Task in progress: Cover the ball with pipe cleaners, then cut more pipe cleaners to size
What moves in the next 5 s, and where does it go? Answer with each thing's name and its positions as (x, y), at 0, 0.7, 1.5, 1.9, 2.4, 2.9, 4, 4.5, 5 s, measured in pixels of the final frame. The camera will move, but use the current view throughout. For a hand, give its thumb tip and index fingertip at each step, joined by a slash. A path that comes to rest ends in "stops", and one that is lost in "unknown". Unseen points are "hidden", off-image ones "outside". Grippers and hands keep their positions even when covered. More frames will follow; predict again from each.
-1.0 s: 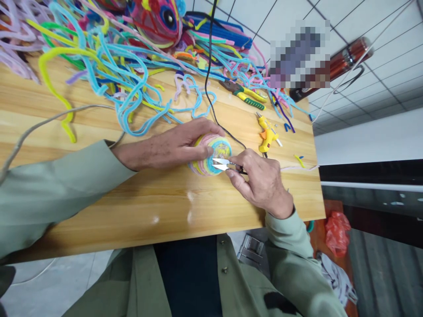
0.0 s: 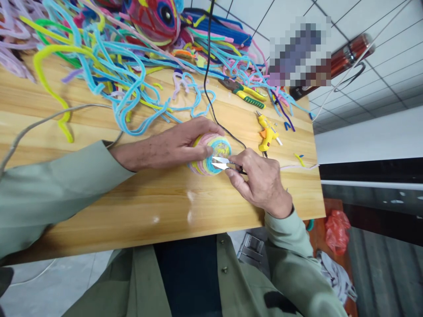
small metal thread snips: (228, 164) (228, 165) (230, 164) (233, 163) (233, 162) (233, 161) (240, 162) (253, 124) (248, 124)
left hand: (224, 152)/(225, 140) (224, 153)/(226, 140) (223, 152)/(226, 140) (223, 152)/(226, 141) (223, 153)/(226, 141) (222, 154)/(226, 140) (221, 152)/(224, 139) (213, 178)/(219, 141) (210, 177)/(213, 136)
right hand: (227, 169)/(226, 162) (229, 170)/(229, 163) (228, 169)/(229, 163) (231, 169)/(231, 161) (231, 166)/(232, 161) (231, 167)/(232, 161) (236, 166)/(238, 163) (256, 126)/(253, 131) (234, 151)/(228, 132)

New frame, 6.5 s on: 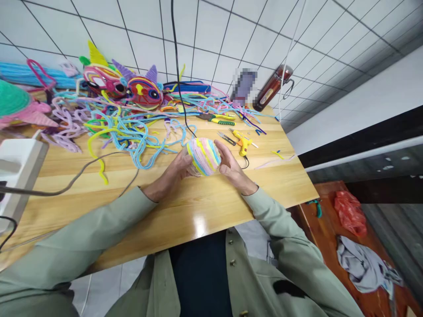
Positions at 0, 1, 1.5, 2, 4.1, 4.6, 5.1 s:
striped pipe cleaner ball: (204, 157) (204, 153) (201, 157) (197, 156) (162, 164) stops
left hand: (192, 155)/(203, 147) (206, 166)/(193, 141) (191, 154)/(192, 139) (192, 161)/(190, 140) unknown
right hand: (220, 168)/(212, 139) (210, 163)/(212, 133) (199, 172)/(207, 138) (196, 176)/(205, 137) (223, 259)/(220, 254) (218, 256)/(216, 251) (227, 253)/(226, 252)

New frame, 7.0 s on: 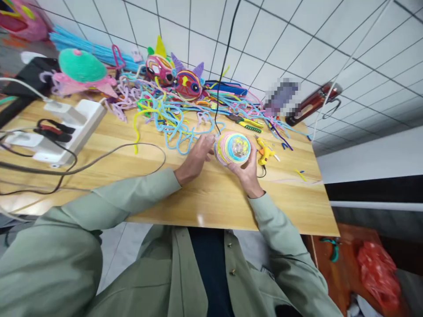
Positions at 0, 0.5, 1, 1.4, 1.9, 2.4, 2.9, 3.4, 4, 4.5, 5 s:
striped pipe cleaner ball: (233, 150) (217, 156) (215, 158) (214, 157) (211, 157) (207, 159) stops
left hand: (213, 136)/(218, 139) (216, 152)/(212, 138) (211, 149)/(212, 144) (217, 174)/(217, 142) (214, 167)/(213, 140) (215, 171)/(216, 146) (216, 172)/(218, 146) (214, 169)/(216, 147) (210, 163)/(211, 140) (211, 160)/(213, 141) (209, 154)/(212, 142)
right hand: (227, 166)/(243, 137) (218, 173)/(227, 139) (224, 156)/(219, 140) (223, 146)/(216, 139) (224, 149)/(219, 141) (223, 165)/(224, 143) (218, 171)/(215, 148) (219, 168)/(224, 143) (216, 167)/(225, 145) (211, 171)/(217, 153) (215, 169)/(217, 157)

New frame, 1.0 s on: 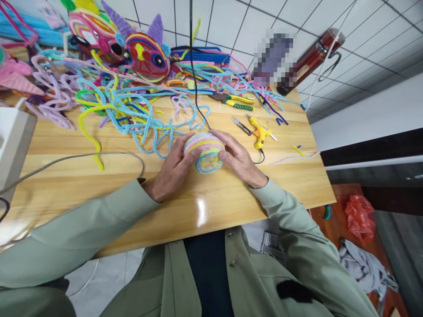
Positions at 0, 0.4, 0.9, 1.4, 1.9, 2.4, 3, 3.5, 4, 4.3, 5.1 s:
striped pipe cleaner ball: (206, 152) (204, 151) (201, 151) (197, 156) (197, 156) (196, 156) (195, 154) (196, 154) (197, 155) (200, 156) (207, 154)
left hand: (199, 147)/(199, 138) (213, 175)/(205, 137) (208, 167)/(199, 135) (210, 171)/(204, 142) (211, 172)/(207, 142) (208, 170)/(205, 143) (201, 165)/(196, 134) (202, 161)/(200, 134) (197, 154)/(198, 136) (202, 155)/(203, 136) (200, 158)/(206, 154)
right hand: (217, 153)/(207, 132) (213, 140)/(202, 131) (216, 144)/(206, 132) (218, 164)/(214, 138) (213, 172)/(204, 145) (214, 169)/(214, 137) (209, 167)/(216, 139) (205, 173)/(208, 152) (209, 171)/(209, 157) (207, 170)/(209, 160) (213, 168)/(215, 153)

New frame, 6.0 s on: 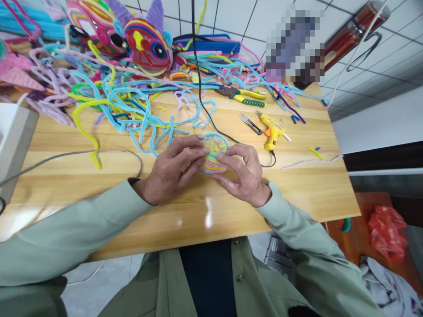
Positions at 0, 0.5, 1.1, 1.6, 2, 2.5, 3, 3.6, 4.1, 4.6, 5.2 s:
striped pipe cleaner ball: (213, 155) (213, 154) (212, 153) (213, 153) (213, 151) (214, 151) (218, 154) (216, 156) (214, 158) (214, 163) (216, 164)
left hand: (200, 160)/(210, 155) (209, 172)/(213, 155) (213, 173)/(213, 158) (213, 177)/(216, 154) (210, 170)/(210, 150) (210, 169)/(211, 149) (209, 172)/(218, 154) (213, 174)/(220, 154) (205, 156)/(213, 134) (207, 161)/(218, 139) (210, 169)/(219, 143)
right hand: (213, 173)/(217, 159) (216, 170)/(218, 155) (218, 170)/(210, 154) (217, 170)/(214, 151) (217, 168)/(225, 145) (215, 170)/(233, 134) (212, 180)/(222, 125) (220, 157)/(210, 137) (216, 162)/(214, 135) (215, 169)/(216, 136) (215, 173)/(216, 141)

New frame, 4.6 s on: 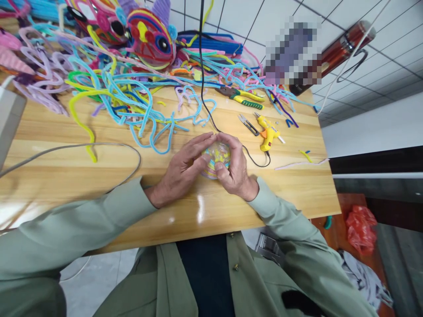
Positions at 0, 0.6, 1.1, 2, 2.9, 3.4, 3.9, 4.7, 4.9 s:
left hand: (208, 158)/(220, 137) (211, 166)/(221, 141) (211, 164)/(221, 143) (211, 169)/(221, 142) (209, 167)/(224, 142) (206, 168)/(214, 137) (207, 167)/(218, 140) (212, 170)/(218, 144) (211, 171)/(217, 143)
right hand: (215, 166)/(218, 135) (216, 169)/(219, 139) (216, 168)/(220, 138) (214, 178)/(218, 136) (207, 174)/(214, 139) (209, 181)/(217, 146) (213, 179)/(218, 145) (209, 188)/(219, 141) (210, 187)/(217, 144)

